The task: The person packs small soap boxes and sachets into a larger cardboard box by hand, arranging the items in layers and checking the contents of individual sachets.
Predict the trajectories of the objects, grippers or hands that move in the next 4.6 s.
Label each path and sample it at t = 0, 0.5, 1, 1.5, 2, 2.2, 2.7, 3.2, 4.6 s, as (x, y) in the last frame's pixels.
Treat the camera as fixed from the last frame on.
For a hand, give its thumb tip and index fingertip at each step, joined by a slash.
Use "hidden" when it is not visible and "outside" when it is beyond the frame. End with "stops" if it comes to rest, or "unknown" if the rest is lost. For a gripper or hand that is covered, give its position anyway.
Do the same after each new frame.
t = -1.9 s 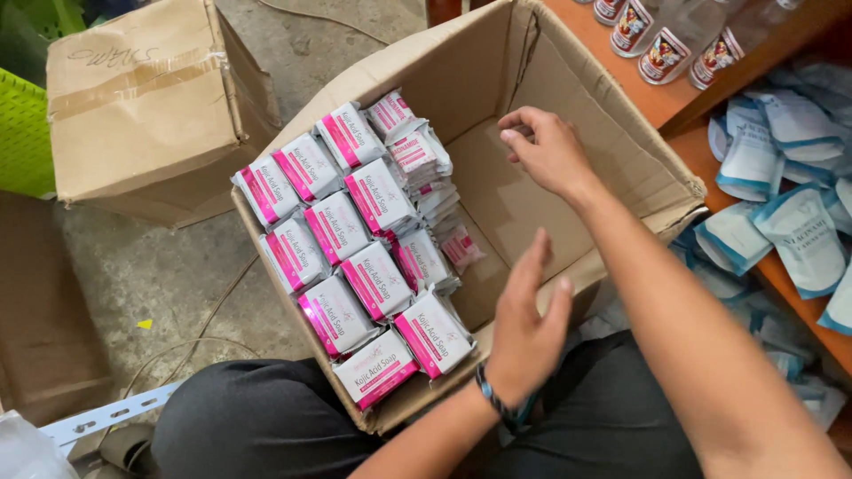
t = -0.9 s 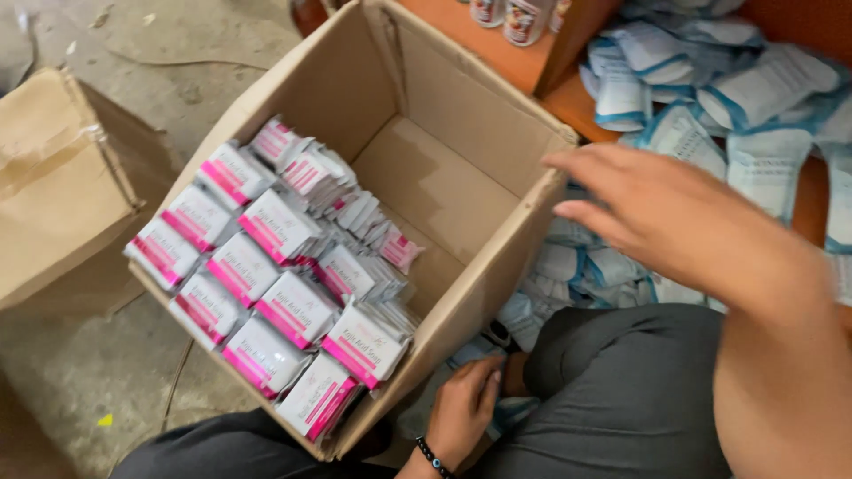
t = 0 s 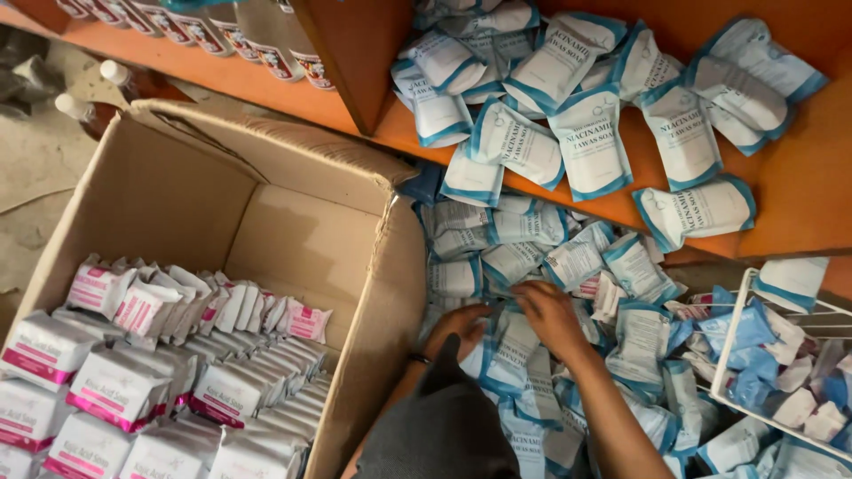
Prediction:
white and pink niacinamide soap sachet: hidden hidden hidden (504, 308) (487, 302) (483, 302) (443, 306) (302, 313) (317, 316)
left hand: (480, 322)/(486, 305) (487, 330)/(484, 326) (460, 324)/(458, 308) (472, 323)/(467, 300) (463, 309)/(470, 302) (465, 324)/(473, 308) (422, 331)/(431, 301) (312, 335)/(312, 321) (320, 303)/(325, 303)
right hand: (520, 301)/(516, 291) (560, 376)/(568, 377) (469, 310)/(482, 293) (517, 303)/(510, 297) (499, 316)/(497, 309) (496, 323)/(494, 307) (454, 310)/(441, 266) (294, 296)/(296, 280) (324, 299)/(321, 308)

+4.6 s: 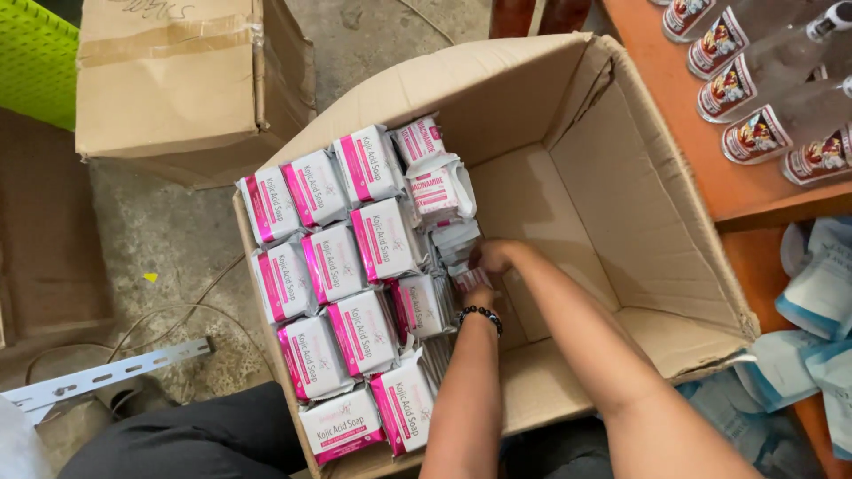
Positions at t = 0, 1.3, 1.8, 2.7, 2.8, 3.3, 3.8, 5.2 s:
Kojic Acid Soap pack: hidden hidden hidden hidden hidden (621, 373) (684, 416) (467, 259)
left hand: (487, 274)/(486, 276) (477, 257)/(481, 256) (546, 244)/(546, 232) (611, 403)/(604, 395) (610, 403)/(602, 394) (611, 394)/(601, 382) (666, 424)/(662, 424) (417, 261)/(434, 222)
right hand: (486, 271)/(472, 271) (475, 276)/(459, 266) (560, 247)/(542, 235) (638, 397)/(634, 372) (659, 386)/(657, 362) (614, 384)/(631, 359) (695, 451)/(711, 423) (498, 287)/(501, 240)

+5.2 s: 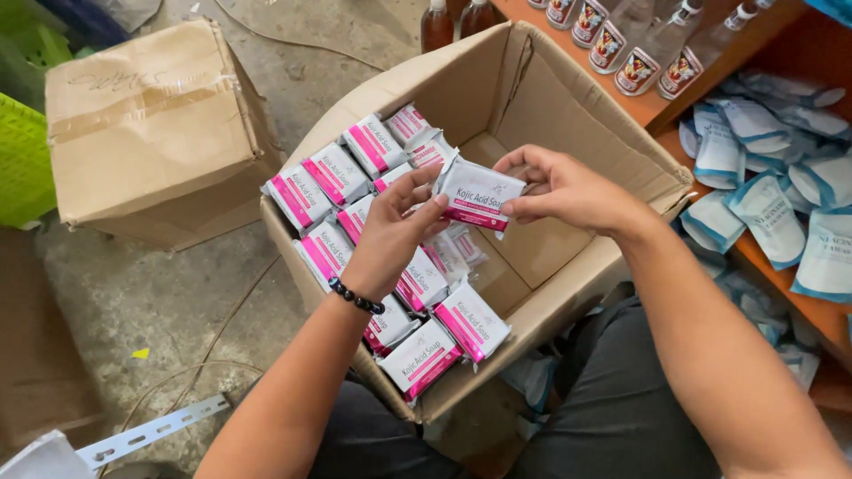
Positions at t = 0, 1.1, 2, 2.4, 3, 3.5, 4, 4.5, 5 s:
Kojic Acid Soap pack: (479, 196) (480, 253) (452, 258) (449, 258) (442, 264) (439, 268) (439, 269) (441, 272) (446, 268)
left hand: (445, 199)/(448, 172) (481, 225)/(483, 216) (451, 225)/(449, 218) (451, 225)/(451, 215) (450, 216)/(449, 214) (449, 224)/(447, 216) (446, 231)/(445, 221) (448, 247)/(448, 219) (451, 232)/(450, 216)
right hand: (508, 211)/(499, 181) (499, 260)/(499, 251) (467, 258)/(469, 262) (464, 262)/(468, 258) (457, 266)/(454, 251) (453, 267)/(451, 256) (459, 271)/(456, 260) (456, 271)/(452, 255) (465, 251)/(455, 249)

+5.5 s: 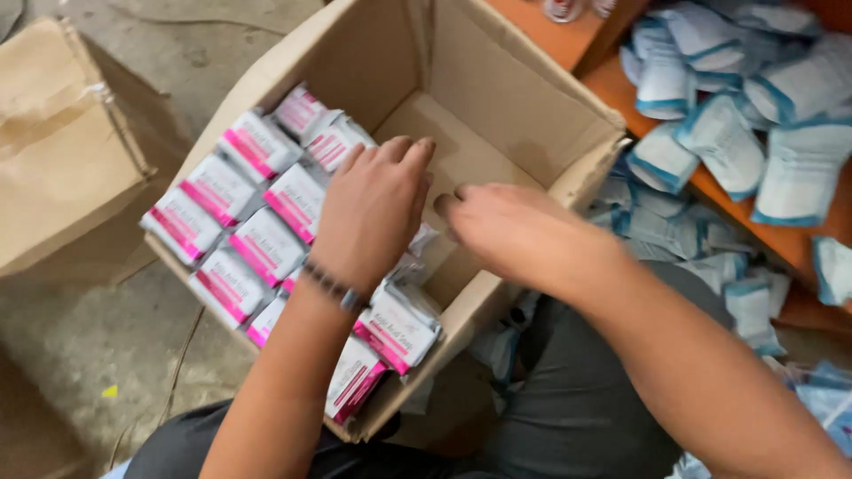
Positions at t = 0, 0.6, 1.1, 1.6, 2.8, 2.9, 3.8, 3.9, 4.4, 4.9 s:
blue and white tawas soap pouch: hidden hidden hidden (619, 378) (731, 344) (704, 328) (704, 328) (704, 328) hidden hidden
blue and white tawas soap pouch: hidden hidden hidden hidden hidden hidden hidden hidden (758, 298) (731, 309)
left hand: (417, 185)/(420, 165) outside (638, 346)/(626, 340) (597, 360)/(587, 351) (714, 330)/(700, 305) (690, 349)/(675, 325) (623, 399)/(621, 380) (648, 424)/(652, 392) (751, 336)/(745, 304) (718, 378)/(711, 352)
right hand: (471, 234)/(467, 227) (677, 462)/(674, 441) (602, 385)/(608, 366) (629, 458)/(652, 424) (764, 343)/(773, 335) (678, 356)/(674, 355) (623, 464)/(633, 448) (661, 468)/(667, 458) (698, 354)/(704, 341) (562, 397)/(578, 385)

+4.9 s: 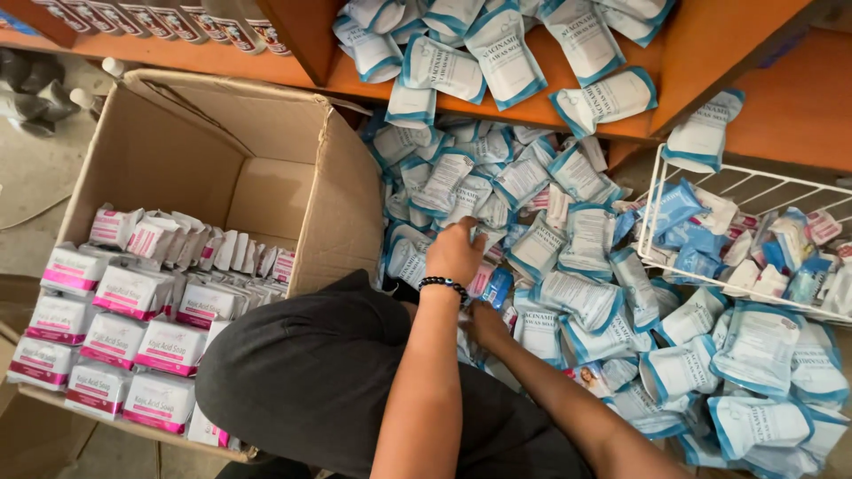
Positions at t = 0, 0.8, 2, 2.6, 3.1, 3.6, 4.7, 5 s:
white and pink soap sachet: hidden (458, 217) (477, 227) (475, 223) stops
white Safeguard soap sachet: hidden hidden (472, 337) (466, 329) (535, 196) stops
small white sachet with pink print: hidden hidden hidden hidden hidden hidden (502, 214) (506, 192)
left hand: (483, 236)/(473, 222) (464, 220)/(447, 216) (464, 225)/(430, 206) (470, 235)/(454, 224) (479, 241)/(464, 228) (483, 247)/(467, 234) (343, 298)/(315, 269) (342, 296)/(316, 268)
right hand: (461, 327)/(471, 310) (484, 256)/(488, 241) (482, 310)/(479, 300) (477, 328)/(477, 317) (467, 329)/(458, 320) (481, 326)/(476, 310) (517, 269)/(515, 239) (528, 395)/(483, 363)

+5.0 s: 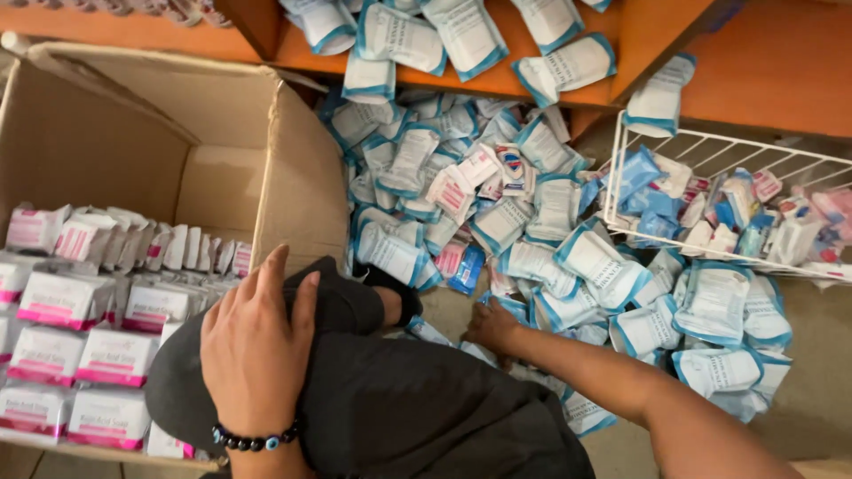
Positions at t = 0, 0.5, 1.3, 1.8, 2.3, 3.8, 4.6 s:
white and pink soap sachet: hidden hidden hidden hidden hidden (506, 263) (532, 211)
blue and white tawas soap pouch: (539, 266) (539, 266) (530, 267) (500, 270) (500, 270) hidden hidden
left hand: (312, 278)/(279, 250) (310, 275)/(277, 249) (319, 273)/(288, 245) (320, 275)/(287, 249) (506, 225)/(491, 189) (488, 277)/(479, 273) (512, 210)/(515, 206)
right hand: (510, 366)/(463, 339) (524, 336)/(509, 311) (536, 318)/(535, 288) (515, 344)/(495, 307) (516, 287)/(507, 251) (500, 268)/(511, 263) (544, 210)/(544, 203)

